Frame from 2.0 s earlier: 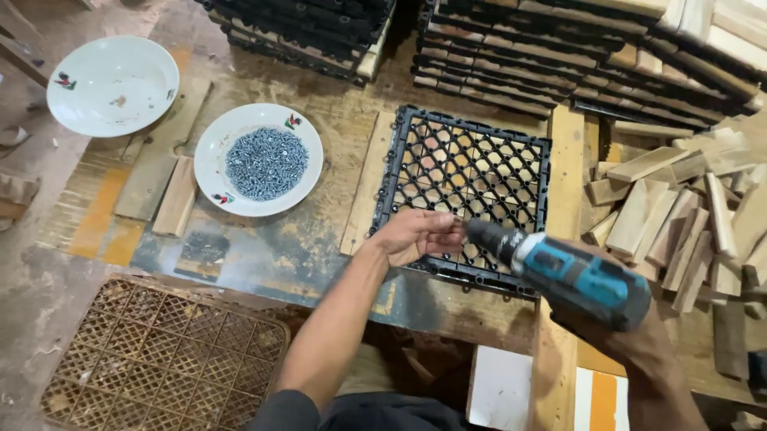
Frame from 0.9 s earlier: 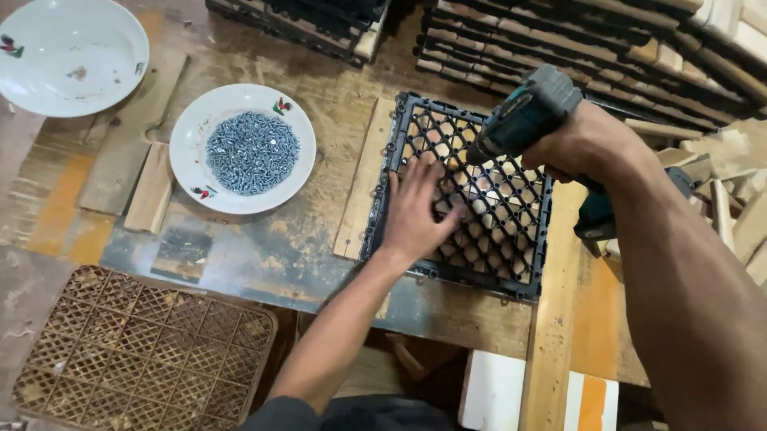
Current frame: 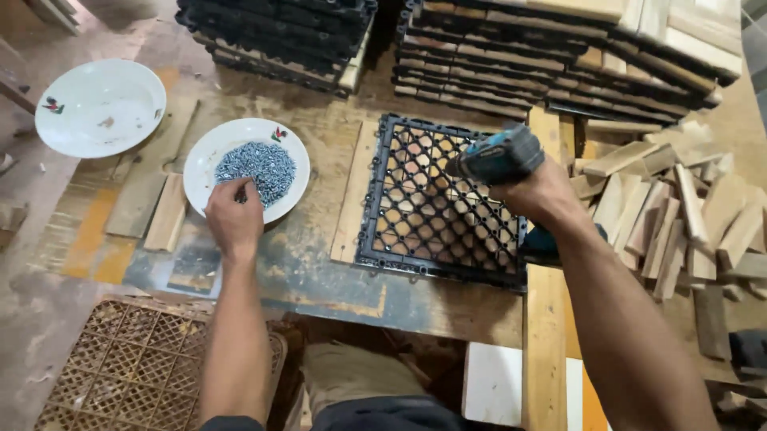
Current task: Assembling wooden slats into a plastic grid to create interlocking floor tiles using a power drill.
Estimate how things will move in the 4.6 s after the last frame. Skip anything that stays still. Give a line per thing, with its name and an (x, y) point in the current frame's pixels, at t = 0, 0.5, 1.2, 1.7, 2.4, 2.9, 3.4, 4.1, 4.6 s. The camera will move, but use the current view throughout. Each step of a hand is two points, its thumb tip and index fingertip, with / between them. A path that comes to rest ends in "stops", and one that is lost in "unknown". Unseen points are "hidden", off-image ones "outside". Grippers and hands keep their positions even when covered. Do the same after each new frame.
teal and black cordless drill: (503, 159) (566, 243) (601, 248) (568, 179) (550, 169) (533, 139) (525, 169) (596, 243) (578, 243)
left hand: (249, 185)/(250, 181) (424, 180)/(427, 181) (471, 197)/(465, 201) (489, 217)/(445, 177) (485, 215)/(444, 176) (475, 221)/(451, 185) (278, 190)/(270, 191) (268, 164)/(265, 165) (456, 178)/(458, 191)
right hand: (491, 214)/(496, 177) (511, 276)/(518, 233) (570, 269)/(586, 229) (536, 210)/(562, 229) (525, 200)/(553, 211) (539, 177)/(545, 178) (517, 212)/(523, 188) (566, 275)/(571, 254) (537, 270)/(545, 264)

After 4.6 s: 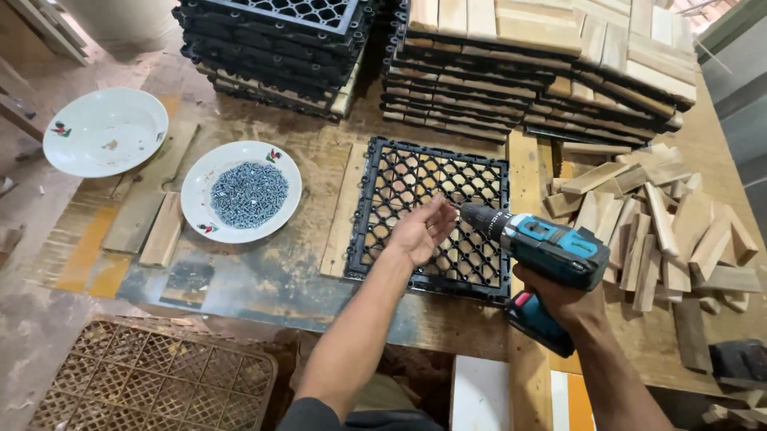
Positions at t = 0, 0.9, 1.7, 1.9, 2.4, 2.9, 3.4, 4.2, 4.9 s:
teal and black cordless drill: (551, 251) (544, 236) (514, 257) (541, 219) (526, 150) (506, 132) (496, 119) (497, 148) (561, 194)
left hand: (439, 193)/(441, 205) (441, 181)/(450, 187) (442, 198)/(455, 196) (455, 217)/(460, 211) (462, 207)/(420, 174) (461, 208)/(420, 172) (463, 207)/(422, 174) (303, 194)/(287, 182) (250, 191)/(247, 192)
right hand: (515, 278)/(522, 272) (514, 255)/(523, 236) (497, 264)/(510, 223) (514, 240)/(525, 219) (509, 183)/(515, 175) (497, 167)/(500, 159) (494, 156)/(500, 147) (495, 182)/(498, 169) (522, 218)/(534, 239)

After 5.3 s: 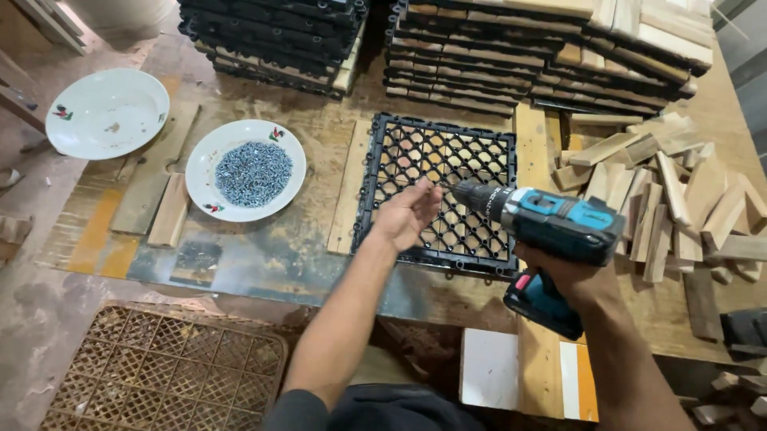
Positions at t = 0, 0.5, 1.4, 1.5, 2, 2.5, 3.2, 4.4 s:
teal and black cordless drill: (561, 227) (560, 250) (569, 190) (564, 183) (568, 184) (592, 217) (591, 231) (581, 256)
left hand: (426, 182)/(431, 185) (450, 191)/(452, 196) (455, 205)/(456, 202) (455, 205)/(455, 203) (453, 202)/(454, 199) (476, 221)/(476, 203) (470, 224)/(476, 218) (469, 233)/(477, 226)
right hand: (524, 250)/(536, 228) (534, 270)/(541, 258) (554, 223)/(555, 193) (548, 217)/(554, 197) (554, 218)/(561, 210) (563, 254)/(578, 250) (560, 266)/(577, 272) (565, 285)/(559, 237)

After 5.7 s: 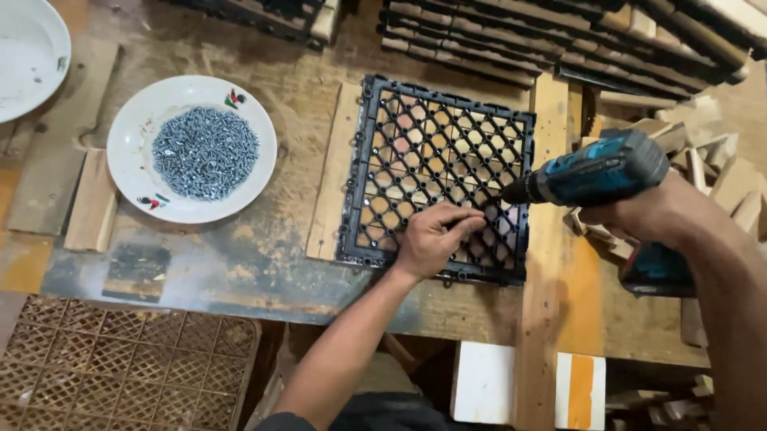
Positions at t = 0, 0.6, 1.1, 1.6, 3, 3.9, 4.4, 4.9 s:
teal and black cordless drill: (597, 172) (582, 210) (598, 277) (556, 314) (575, 177) (546, 183) (571, 275) (565, 289)
left hand: (478, 225)/(480, 217) (474, 215)/(473, 201) (452, 194)/(456, 197) (442, 194)/(449, 200) (477, 227)/(428, 163) (261, 160)/(243, 151) (225, 170)/(223, 170) (403, 206)/(410, 205)
right hand: (584, 219)/(585, 193) (576, 253)/(588, 214) (554, 288)/(572, 245) (535, 318)/(545, 264) (561, 225)/(566, 213) (528, 247)/(556, 220) (539, 318)/(558, 262) (512, 310)/(535, 269)

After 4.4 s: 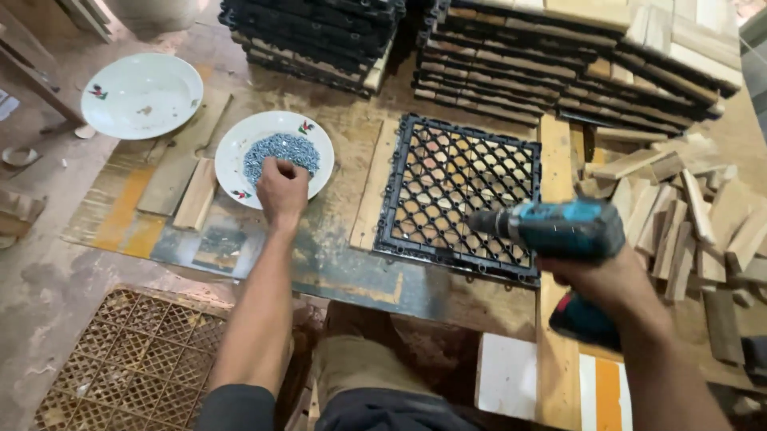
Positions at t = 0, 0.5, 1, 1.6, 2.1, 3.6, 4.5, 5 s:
teal and black cordless drill: (563, 231) (559, 243) (554, 259) (528, 177) (497, 141) (548, 194) (558, 267) (540, 305)
left hand: (293, 172)/(291, 172) (429, 193)/(434, 196) (443, 204)/(449, 208) (465, 217)/(423, 174) (464, 219)/(423, 177) (298, 177)/(293, 176) (420, 198)/(421, 204) (445, 212)/(450, 217)
right hand: (539, 265)/(554, 227) (518, 263)/(535, 232) (542, 275)/(533, 223) (509, 216)/(513, 207) (495, 179)/(492, 162) (529, 231)/(555, 166) (517, 281)/(530, 236) (531, 298)/(534, 257)

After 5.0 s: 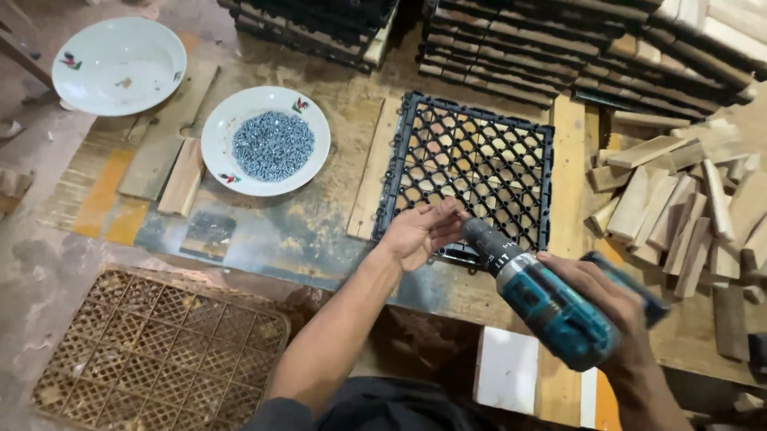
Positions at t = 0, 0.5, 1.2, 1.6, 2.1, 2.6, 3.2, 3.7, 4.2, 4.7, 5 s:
teal and black cordless drill: (554, 309) (570, 221) (496, 154) (503, 156) (517, 218) (534, 210) (608, 244) (601, 246) (631, 252) stops
black plastic grid tile with wooden slats: (470, 177) (470, 177) (470, 177) (470, 177) (470, 177) (470, 177) (470, 177) (470, 177) (467, 186) (480, 165) (502, 141)
left hand: (453, 204)/(458, 208) (470, 218)/(433, 167) (474, 246)/(434, 173) (473, 245)/(436, 173) (327, 154)/(308, 136) (295, 156)/(290, 148) (294, 154)/(288, 150) (339, 155)/(320, 141) (399, 258)/(421, 199) (407, 224)/(428, 174) (435, 164)/(445, 134)
right hand: (544, 299)/(551, 258) (557, 261)/(561, 217) (528, 224)/(520, 201) (531, 217)/(522, 205) (514, 275)/(503, 210) (495, 269)/(497, 221) (601, 299)/(594, 231) (593, 285)/(576, 239) (517, 283)/(501, 216) (560, 256)/(525, 193) (604, 206)/(561, 167)

